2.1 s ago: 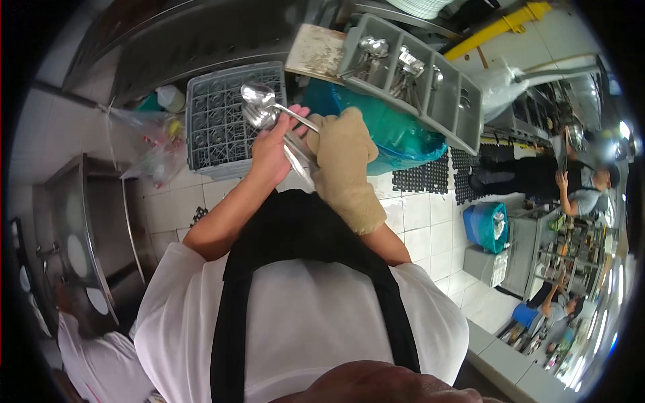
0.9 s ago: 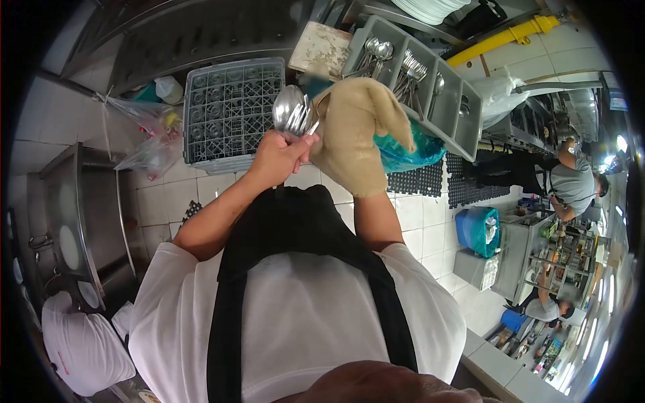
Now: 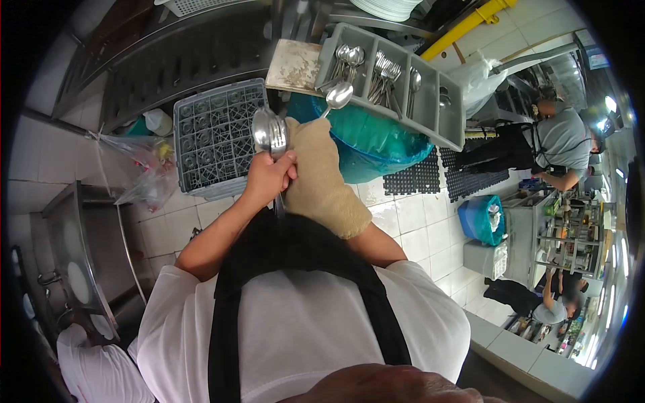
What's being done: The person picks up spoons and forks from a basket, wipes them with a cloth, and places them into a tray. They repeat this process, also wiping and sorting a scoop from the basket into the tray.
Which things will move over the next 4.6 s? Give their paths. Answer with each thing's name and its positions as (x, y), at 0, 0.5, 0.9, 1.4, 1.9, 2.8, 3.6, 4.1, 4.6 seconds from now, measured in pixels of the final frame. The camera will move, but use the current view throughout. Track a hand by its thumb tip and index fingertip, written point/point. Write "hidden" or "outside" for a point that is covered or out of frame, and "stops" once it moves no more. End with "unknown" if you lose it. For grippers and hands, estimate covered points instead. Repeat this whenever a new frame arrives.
beige cloth: (321, 176) (338, 163) (339, 168) (353, 152) (348, 155) (320, 178) (340, 173) (338, 182) (371, 161)
bunch of spoons and forks: (270, 139) (275, 150) (289, 153) (289, 146) (305, 150) (277, 139) (285, 142) (294, 133) (305, 156)
round steel spoon: hidden (298, 150) (322, 146) (319, 142) (334, 138) hidden hidden hidden hidden
steel table fork: hidden hidden hidden hidden hidden hidden (316, 135) (360, 116) hidden
steel table fork: hidden hidden hidden hidden hidden hidden (294, 146) (302, 140) (317, 156)
large oval spoon: hidden hidden hidden (283, 140) (299, 143) (269, 129) (278, 137) (289, 124) (295, 152)
left hand: (293, 153)/(295, 169) (291, 164)/(294, 168) (298, 164)/(303, 172) (304, 166)/(304, 177) (311, 175)/(315, 184) (288, 153)/(288, 157) (297, 165)/(296, 173) (305, 158)/(305, 167) (307, 173)/(314, 176)
right hand: (291, 163)/(296, 144) (313, 146)/(318, 131) (301, 138)/(321, 129) (330, 143)/(336, 128) (329, 125)/(331, 126) (302, 170)/(300, 155) (308, 144)/(322, 128) (298, 181)/(300, 171) (341, 154)/(359, 136)

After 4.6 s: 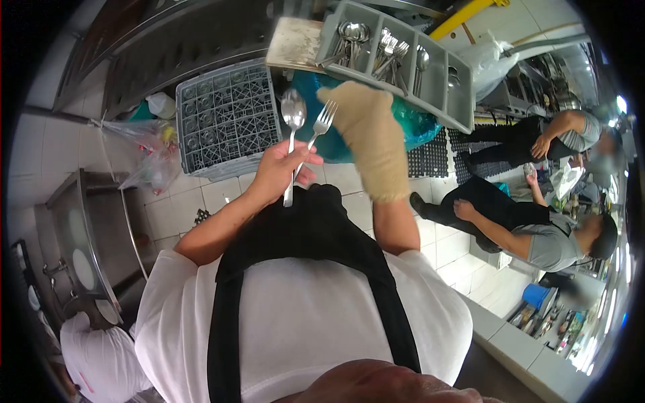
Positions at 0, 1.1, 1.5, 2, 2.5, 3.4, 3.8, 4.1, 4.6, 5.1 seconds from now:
beige cloth: (373, 136) (365, 139) (354, 149) (346, 155) (382, 150) (441, 164) (458, 145) (460, 146) (414, 107) (417, 95)
steel table fork: (316, 131) (344, 114) (369, 72) hidden hidden hidden hidden hidden hidden hidden
large oval spoon: (292, 126) (319, 127) (326, 117) (334, 107) (341, 124) (422, 93) (422, 65) stops
left hand: (306, 148)/(313, 151) (313, 152)/(316, 165) (319, 137)/(326, 147) (324, 138)/(331, 145) (332, 149)/(335, 159) (389, 166)/(378, 174) (354, 157)/(352, 150) (354, 166)/(352, 159) outside outside
right hand: (341, 129)/(361, 110) (333, 107)/(342, 105) (319, 135)/(335, 115) (319, 147)/(329, 139) (357, 134)/(365, 122) (421, 151)/(431, 134) (441, 128)/(449, 122) (445, 124)/(451, 122) (418, 73)/(420, 73) (434, 73)/(434, 76)

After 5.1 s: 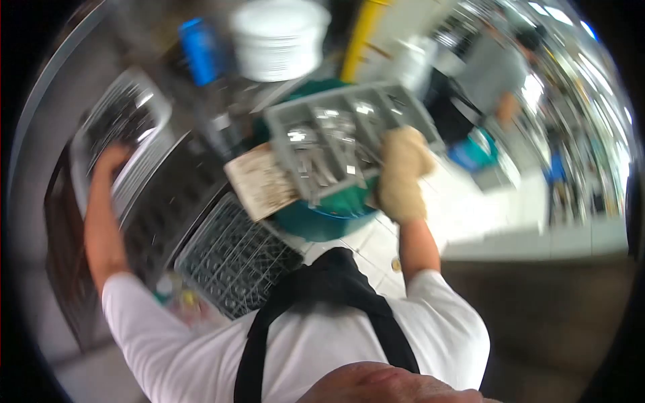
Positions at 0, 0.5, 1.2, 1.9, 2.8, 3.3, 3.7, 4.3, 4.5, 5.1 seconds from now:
beige cloth: (403, 171) (404, 171) (405, 173) (402, 171) (397, 175) (399, 177) (397, 174) (398, 176) (400, 177) (427, 196)
bunch of mixed cutlery: hidden hidden hidden hidden (94, 155) (81, 154) (82, 151) (74, 148) (80, 162) (219, 256)
left hand: (134, 150)/(132, 150) (124, 161)/(115, 158) (116, 164)/(115, 160) (117, 164)/(115, 165) (107, 149)/(108, 155) (88, 138)/(90, 146) (86, 140)/(91, 142) (75, 138)/(84, 136) (85, 153)/(94, 152) (195, 230)/(209, 226)
right hand: (403, 140)/(404, 142) (417, 159)/(412, 159) (410, 156)/(406, 154) (405, 143)/(402, 146) (395, 151)/(395, 153) (395, 155)/(394, 153) (396, 154)/(392, 153) (399, 156)/(394, 154) (401, 159)/(397, 158) (409, 189)/(409, 187)

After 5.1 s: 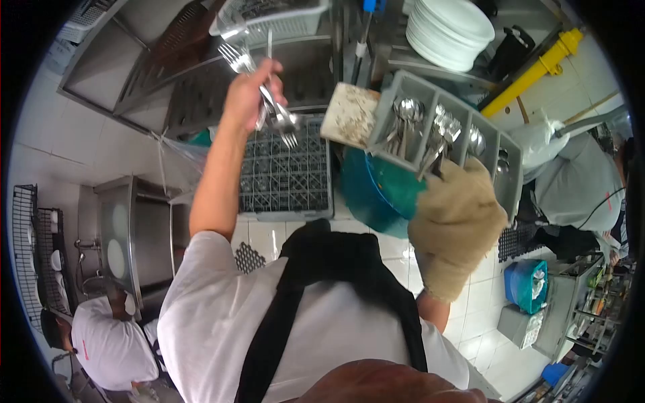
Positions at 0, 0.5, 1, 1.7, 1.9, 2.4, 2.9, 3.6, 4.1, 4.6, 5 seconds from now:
beige cloth: (456, 224) (436, 217) (484, 233) (414, 251) (385, 280) (377, 280) (368, 283) (414, 297) (412, 306) (452, 259) (398, 288)
bunch of mixed cutlery: (264, 93) (368, 238) (342, 251) (330, 239) (305, 233) (306, 252) (319, 261) (356, 271) (364, 259) (337, 258) (321, 232)
large serving fork: hidden (396, 189) (444, 192) (378, 218) (353, 209) (339, 256) (370, 247) (423, 258) (464, 249) hidden hidden
steel scoop spoon: hidden hidden (327, 281) (336, 289) (316, 274) hidden hidden hidden hidden (351, 279) (347, 245)
left hand: (268, 61)/(279, 71) (392, 233)/(381, 242) (355, 254)/(344, 260) (346, 240)/(351, 247) (329, 239)/(331, 244) (320, 270)/(314, 270) (334, 275)/(331, 279) (369, 284)/(361, 285) (385, 264)/(387, 270) (348, 248)/(356, 248) (325, 213)/(335, 211)
right hand: (447, 200)/(449, 200) (420, 212)/(420, 202) (472, 207)/(475, 202) (396, 240)/(398, 238) (364, 253)/(367, 253) (350, 238)/(353, 239) (357, 250)/(363, 245) (399, 265)/(411, 259) (401, 275)/(413, 271) (449, 234)/(460, 228) (375, 257)/(386, 244)

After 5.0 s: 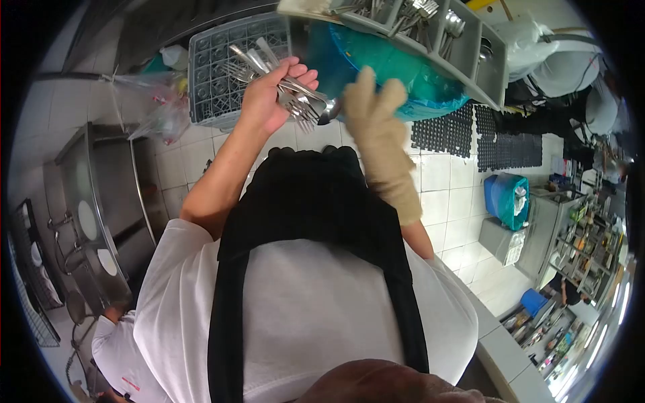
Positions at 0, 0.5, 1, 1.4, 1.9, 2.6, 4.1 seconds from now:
beige cloth: (381, 141) (382, 146) (363, 100) (342, 135) (343, 158) (357, 120) (360, 118)
bunch of mixed cutlery: (280, 86) (233, 90) (273, 111) (296, 131) (303, 129) (311, 106) (306, 115)
steel scoop spoon: (312, 99) (337, 120) (319, 115) hidden hidden (360, 73) hidden
left hand: (283, 62)/(296, 61) (240, 60)/(254, 67) (293, 130)/(291, 135) (265, 140)/(261, 132) (282, 136)/(273, 128) (322, 116)/(313, 126) (327, 106)/(333, 114)
right hand: (348, 104)/(360, 86) (345, 138)/(358, 103) (336, 99)/(332, 88) (289, 147)/(286, 130) (286, 155)/(290, 144) (329, 94)/(337, 81) (354, 99)/(359, 88)

